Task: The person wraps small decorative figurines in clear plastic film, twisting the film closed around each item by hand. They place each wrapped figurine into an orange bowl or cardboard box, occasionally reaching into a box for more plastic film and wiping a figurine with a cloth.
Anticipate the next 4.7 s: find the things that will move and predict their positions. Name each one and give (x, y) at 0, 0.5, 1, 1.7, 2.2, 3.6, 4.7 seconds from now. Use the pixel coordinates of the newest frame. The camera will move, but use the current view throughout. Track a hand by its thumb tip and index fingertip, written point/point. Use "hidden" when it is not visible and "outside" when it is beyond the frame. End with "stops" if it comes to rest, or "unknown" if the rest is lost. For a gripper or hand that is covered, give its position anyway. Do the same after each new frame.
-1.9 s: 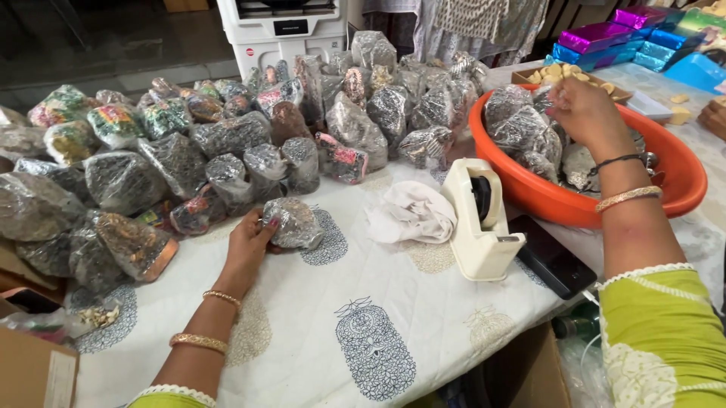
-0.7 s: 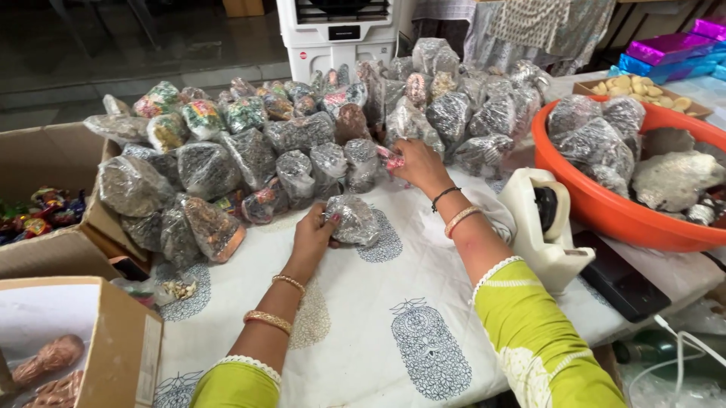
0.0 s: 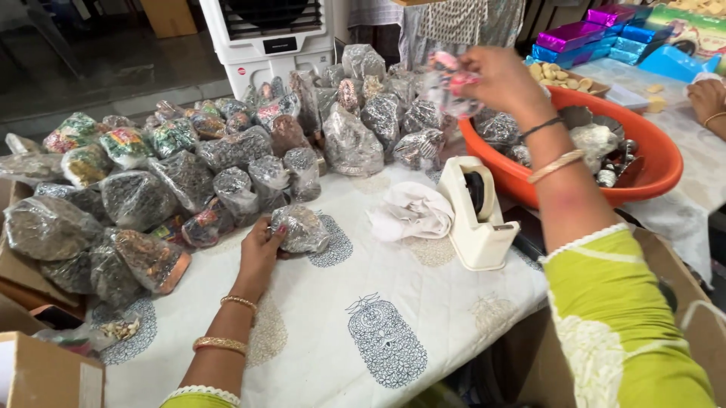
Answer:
pink wrapped figurine: (451, 85) (527, 112) (502, 139) (496, 141) hidden (496, 137) (496, 137)
small grey wrapped figurine: (299, 230) (302, 229) (303, 230) (306, 229) (322, 223) (560, 157) (557, 158)
left hand: (284, 227)/(287, 221) (285, 228)/(288, 220) (285, 230)/(288, 223) (288, 227)/(292, 221) (301, 218)/(305, 209) (306, 217)/(307, 214) (310, 228)/(313, 222)
right hand: (453, 94)/(459, 67) (533, 119)/(539, 95) (507, 154)/(515, 139) (509, 153)/(509, 138) (471, 131)/(469, 121) (557, 169)/(556, 144) (559, 168)/(544, 145)

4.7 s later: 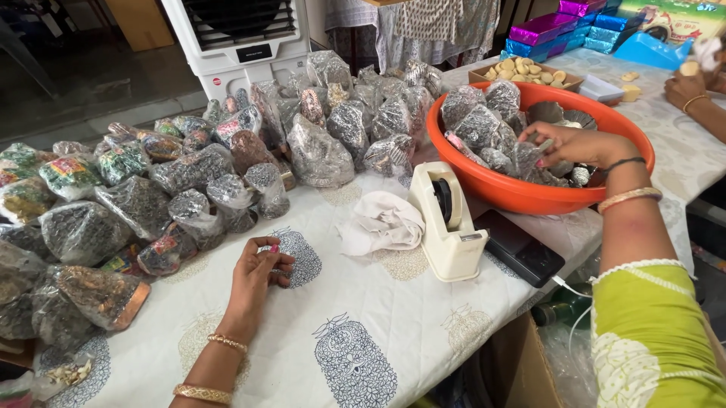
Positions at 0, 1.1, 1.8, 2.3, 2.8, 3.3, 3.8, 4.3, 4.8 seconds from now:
pink wrapped figurine: (463, 147) (463, 147) (463, 147) (463, 147) (463, 147) (463, 147) (465, 141) (467, 137) (444, 97)
small red and dark wrapped figurine: (167, 252) (167, 252) (167, 252) (167, 252) (165, 247) (163, 243) (138, 184) (159, 160) (162, 153)
left hand: (275, 250)/(279, 243) (276, 250)/(278, 244) (312, 272)/(289, 239) (292, 285)/(290, 264) (166, 244)/(155, 239) (157, 246)/(146, 247) (127, 190)/(107, 189) (175, 170)/(149, 163) (176, 161)/(150, 154)
right hand: (534, 170)/(518, 145) (543, 147)/(536, 118) (338, 240)/(325, 223) (308, 230)/(320, 224) (302, 235)/(313, 227) (302, 231)/(308, 222) (434, 110)/(456, 109) (467, 142)/(472, 138) (462, 60)/(463, 72)

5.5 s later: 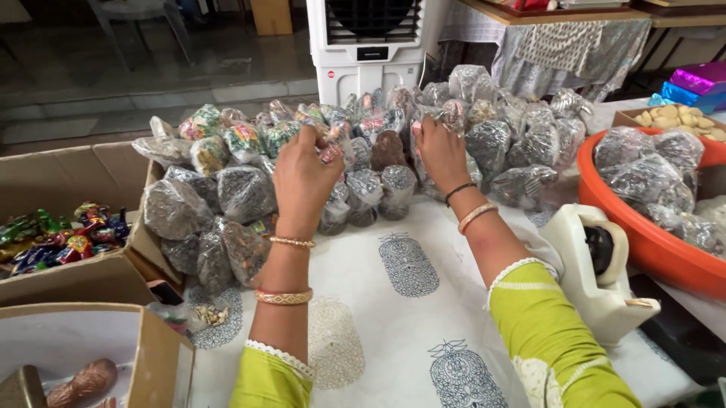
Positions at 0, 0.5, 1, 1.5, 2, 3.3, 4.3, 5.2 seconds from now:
pink wrapped figurine: (421, 142) (410, 142) (410, 140) (410, 138) (405, 155) (404, 153) (408, 157) (400, 161)
small red and dark wrapped figurine: (334, 145) (336, 149) (342, 152) (348, 151) (354, 140) (360, 127) (347, 149) (169, 103)
left hand: (336, 159)/(319, 147) (342, 158)/(325, 151) (343, 161)/(329, 153) (349, 162)/(334, 153) (355, 149)/(341, 139) (357, 135)/(346, 118) (345, 157)/(334, 145) (167, 118)/(151, 92)
right hand: (414, 127)/(426, 130) (408, 132)/(418, 139) (405, 145)/(414, 137) (410, 146)/(416, 132) (419, 168)/(403, 139) (412, 173)/(412, 147) (403, 139)/(413, 133) (345, 248)/(354, 241)

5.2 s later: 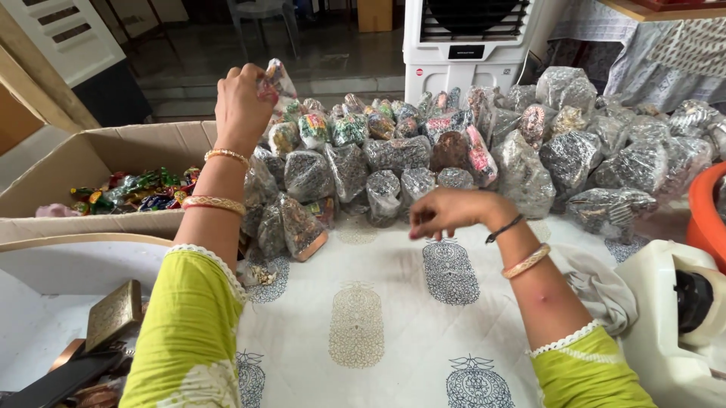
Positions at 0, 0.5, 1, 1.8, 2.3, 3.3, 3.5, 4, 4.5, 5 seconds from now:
small red and dark wrapped figurine: (276, 87) (285, 94) (290, 99) (296, 103) (299, 94) (288, 101) (286, 101) (289, 100) (299, 103) (287, 93)
left hand: (272, 100)/(263, 77) (276, 105)/(273, 85) (284, 106)/(276, 97) (289, 114)/(283, 98) (294, 112)/(282, 95) (283, 114)/(279, 100) (283, 116)/(278, 101) (280, 105)/(277, 93) (289, 116)/(292, 101) (280, 105)/(279, 89)
right hand: (410, 238)/(420, 234) (382, 284)/(393, 278) (383, 281)/(391, 276) (382, 279)/(389, 274) (382, 278)/(389, 273) (382, 276)/(389, 271) stops

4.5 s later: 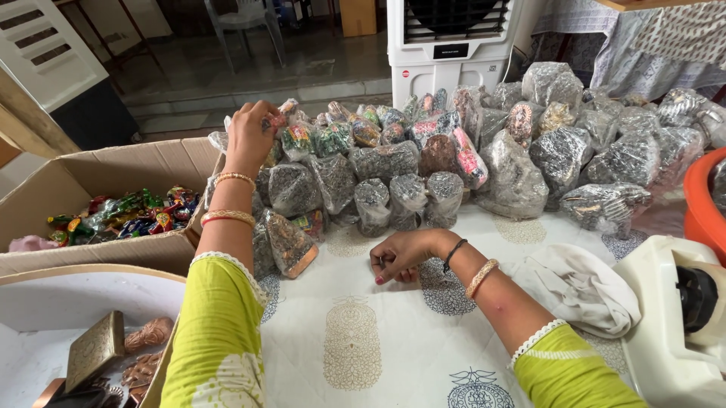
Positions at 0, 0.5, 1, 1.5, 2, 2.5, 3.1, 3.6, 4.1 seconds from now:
small red and dark wrapped figurine: (282, 114) (270, 105) (257, 134) (242, 163) (233, 172) (272, 174) (370, 261) (377, 283) (377, 283)
large grey-brown wrapped figurine: (216, 196) (216, 196) (216, 196) (216, 196) (216, 196) (216, 196) (235, 184) (260, 168) (396, 205)
left hand: (274, 128)/(276, 112) (264, 117)/(261, 101) (246, 142)/(240, 118) (241, 184)/(237, 164) (239, 196)/(235, 177) (275, 183)/(261, 176) (250, 198)/(211, 181) (276, 187)/(241, 146) (418, 226)/(397, 158)
right hand: (378, 282)/(384, 276) (377, 281)/(382, 276) (371, 280)/(377, 276) (370, 279)/(377, 275) (370, 279)/(378, 275) (352, 239)/(346, 229) (365, 270)/(347, 242) (370, 225)/(364, 189) (416, 243)/(407, 172)

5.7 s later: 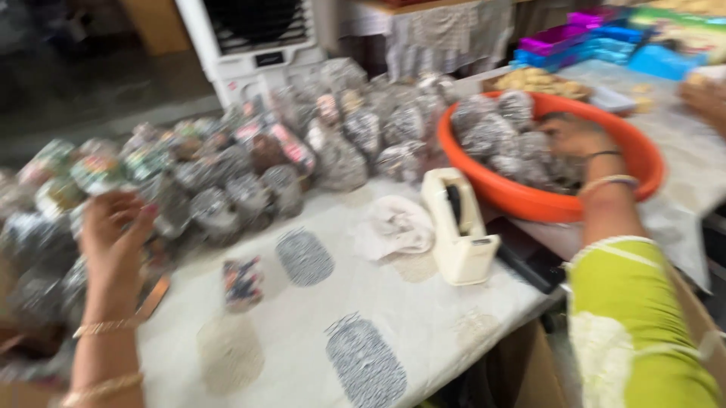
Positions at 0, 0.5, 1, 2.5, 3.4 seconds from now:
small red and dark wrapped figurine: (242, 283) (242, 283) (258, 263) (36, 224) (39, 225)
left hand: (153, 212)/(139, 200) (254, 270)/(226, 246) (267, 275)/(256, 231) (36, 232)/(17, 231) (32, 240)/(11, 226)

